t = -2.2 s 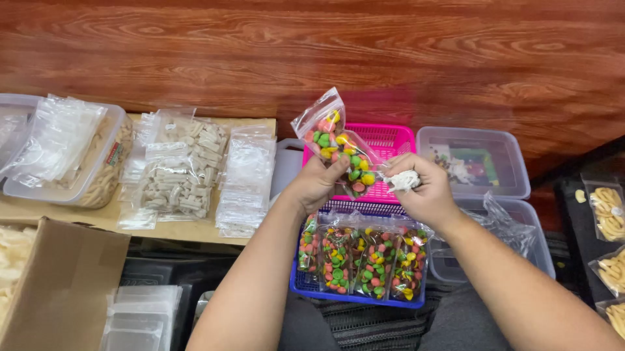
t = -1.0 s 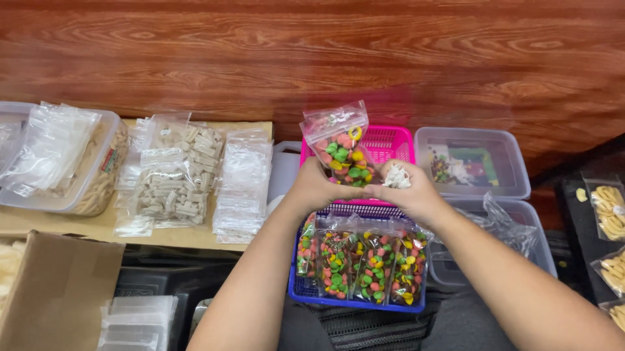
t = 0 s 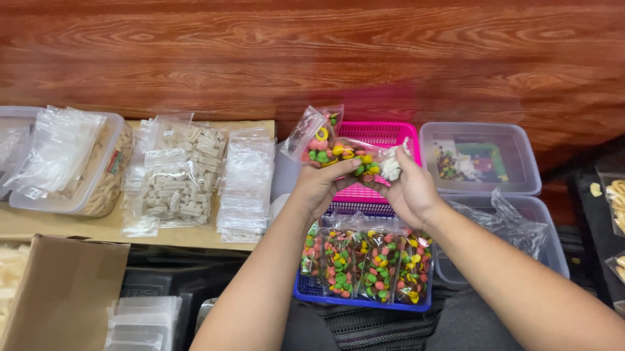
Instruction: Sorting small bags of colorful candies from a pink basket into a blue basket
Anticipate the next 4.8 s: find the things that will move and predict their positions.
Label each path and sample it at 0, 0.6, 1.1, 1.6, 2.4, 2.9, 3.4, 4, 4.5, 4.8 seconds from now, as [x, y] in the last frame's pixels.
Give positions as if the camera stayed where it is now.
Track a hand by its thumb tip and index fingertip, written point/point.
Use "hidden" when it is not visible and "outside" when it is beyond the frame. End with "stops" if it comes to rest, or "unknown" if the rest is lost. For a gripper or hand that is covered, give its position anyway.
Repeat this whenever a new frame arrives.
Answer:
crumpled white tissue: [392, 166] [392, 172] [362, 190] [378, 165] [365, 161] [352, 180] [351, 175] [372, 179] [388, 183] [396, 184]
small bag of colorful candies: [337, 154] [343, 157] [330, 163] [362, 185] [365, 192] [356, 183] [348, 185] [349, 178] [366, 174] [363, 176]
left hand: [362, 162]/[353, 146] [373, 169]/[365, 155] [331, 137]/[306, 137] [360, 138]/[367, 134] [358, 147]/[366, 129] [341, 137]/[359, 132] [325, 145]/[355, 162] [323, 137]/[363, 152] [362, 154]/[373, 146] [355, 149]/[365, 155]
right hand: [396, 148]/[378, 145] [406, 151]/[388, 139] [356, 190]/[343, 171] [374, 161]/[365, 140] [377, 172]/[361, 150] [364, 190]/[353, 184] [364, 184]/[356, 177] [370, 180]/[362, 173] [384, 149]/[378, 163] [392, 151]/[379, 148]

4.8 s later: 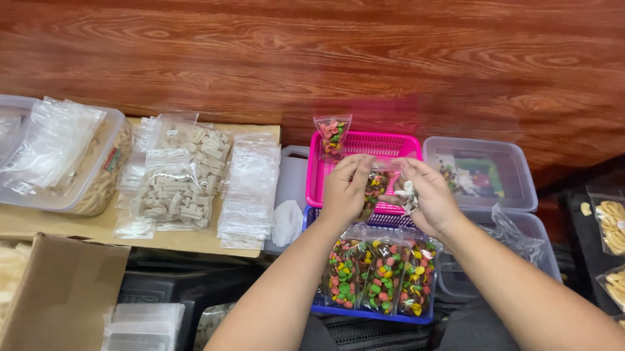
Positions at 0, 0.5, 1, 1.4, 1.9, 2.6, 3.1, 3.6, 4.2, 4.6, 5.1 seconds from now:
crumpled white tissue: [407, 195] [396, 189] [369, 160] [354, 152] [349, 151] [365, 185] [379, 223] [396, 218] [375, 218] [378, 180] [402, 172]
small bag of colorful candies: [378, 185] [368, 176] [348, 152] [333, 149] stops
small bag of colorful candies: [343, 271] [343, 271] [343, 271] [343, 271] [343, 271] [343, 271] [345, 268] [358, 259] [370, 244] [380, 234] [373, 219]
left hand: [370, 158]/[377, 165] [356, 155]/[353, 157] [372, 218]/[341, 202] [371, 217]/[339, 205] [368, 220]/[337, 193] [348, 229]/[331, 209] [342, 224]/[335, 220] [375, 211]/[371, 197] [365, 166]/[392, 178] [375, 162]/[409, 176] [399, 191]/[396, 180]
right hand: [405, 162]/[391, 158] [397, 162]/[391, 165] [368, 134]/[367, 140] [349, 126]/[350, 135] [343, 129]/[347, 135] [359, 195]/[357, 182] [371, 231]/[367, 215] [377, 225]/[376, 219] [366, 223]/[363, 197] [382, 189]/[373, 167] [400, 176]/[392, 161]

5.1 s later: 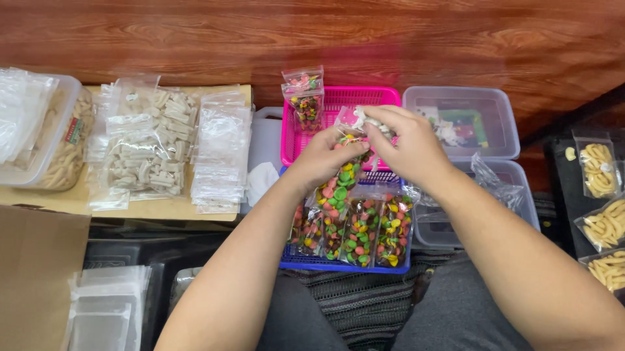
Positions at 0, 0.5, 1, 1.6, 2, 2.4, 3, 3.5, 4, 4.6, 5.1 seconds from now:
crumpled white tissue: [369, 122] [382, 134] [376, 135] [380, 120] [343, 137] [338, 140] [315, 157] [313, 164] [326, 157] [346, 143] [346, 158]
small bag of colorful candies: [341, 174] [337, 172] [336, 170] [333, 163] [336, 156] [333, 163] [318, 153] [318, 151] [309, 144] [326, 154] [328, 158]
left hand: [368, 143]/[367, 132] [362, 140]/[361, 137] [346, 127]/[349, 137] [338, 113]/[350, 117] [316, 102]/[333, 92] [335, 117]/[340, 116] [303, 116]/[314, 125] [303, 112]/[319, 122] [281, 116]/[303, 117] [308, 101]/[321, 113] [306, 103]/[319, 115]
right hand: [367, 126]/[359, 111] [371, 148]/[367, 122] [373, 148]/[364, 125] [369, 131]/[369, 104] [349, 141]/[337, 123] [335, 158]/[327, 147] [320, 186]/[303, 180] [324, 177]/[317, 172] [333, 176]/[322, 172] [337, 149]/[337, 128] [343, 149]/[330, 147]

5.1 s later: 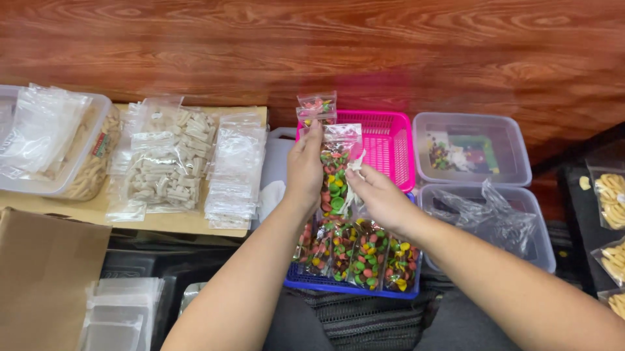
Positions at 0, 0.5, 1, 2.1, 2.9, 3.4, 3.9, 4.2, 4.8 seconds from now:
crumpled white tissue: [354, 175] [360, 157] [356, 158] [352, 144] [347, 158] [345, 154] [358, 135] [344, 147] [351, 140]
small bag of colorful candies: [337, 175] [341, 181] [340, 182] [353, 193] [347, 199] [345, 196] [346, 189] [341, 192] [345, 188]
left hand: [316, 122]/[329, 134] [325, 123]/[323, 141] [333, 125]/[338, 118] [329, 127]/[350, 164] [329, 135]/[356, 168] [328, 128]/[356, 161] [343, 138]/[352, 173] [334, 135]/[353, 167] [343, 140]/[353, 171]
right hand: [352, 166]/[338, 165] [351, 152]/[347, 142] [344, 164]/[347, 132] [352, 154]/[345, 144] [350, 163]/[341, 157] [349, 161]/[341, 154] [364, 138]/[364, 136] [348, 159]/[342, 150] [357, 146]/[349, 130]

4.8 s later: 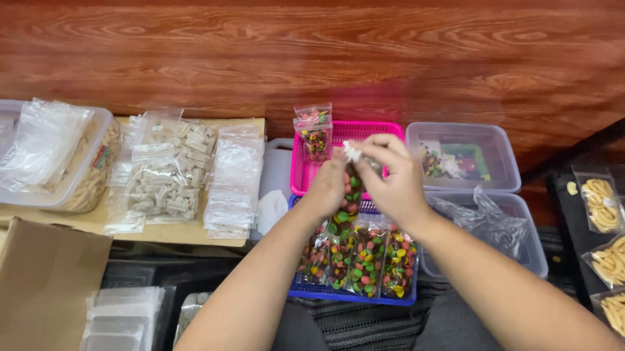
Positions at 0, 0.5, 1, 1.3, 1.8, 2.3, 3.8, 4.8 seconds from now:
crumpled white tissue: [352, 152] [339, 161] [334, 192] [325, 209] [350, 183] [364, 194] [371, 164] [333, 146]
small bag of colorful candies: [346, 199] [340, 193] [331, 180] [321, 173] [317, 171] [322, 173] [344, 169] [311, 155]
left hand: [343, 152]/[353, 183] [309, 116]/[363, 155] [289, 141]/[340, 146] [283, 139]/[329, 142] [270, 135]/[309, 141] [281, 133]/[322, 140] [332, 131]/[344, 145] [317, 186]/[305, 189]
right hand: [357, 158]/[349, 143] [343, 170]/[338, 164] [345, 192]/[338, 189] [337, 213]/[328, 211] [355, 185]/[348, 174] [360, 196]/[345, 186] [339, 181]/[363, 162] [305, 163]/[321, 145]

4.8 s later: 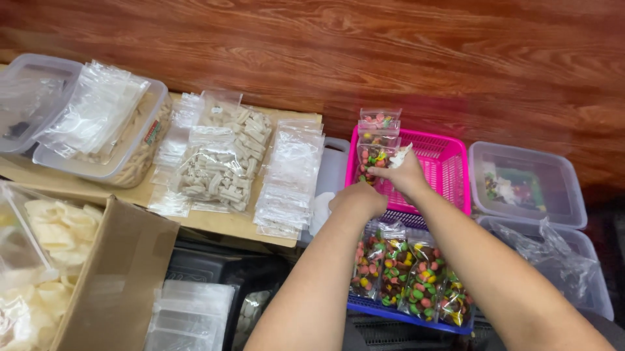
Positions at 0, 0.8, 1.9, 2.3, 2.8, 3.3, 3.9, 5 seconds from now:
crumpled white tissue: [399, 157] [435, 195] [418, 197] [427, 192] [434, 184] [443, 185] [462, 176] [443, 204]
small bag of colorful candies: hidden hidden [421, 222] [424, 230] [445, 218] [444, 218] [462, 205] [451, 212]
left hand: [389, 198]/[365, 199] [375, 221]/[369, 217] [412, 180]/[421, 181] [418, 157]/[426, 159] [457, 233]/[443, 177] [459, 220]/[451, 178] [464, 212]/[452, 171] [414, 151]/[420, 163]
right hand: [366, 171]/[385, 154] [399, 196]/[412, 193] [418, 210]/[411, 184] [433, 198]/[426, 173] [443, 188]/[437, 176] [450, 192]/[442, 180] [470, 177]/[466, 167] [453, 210]/[448, 203]

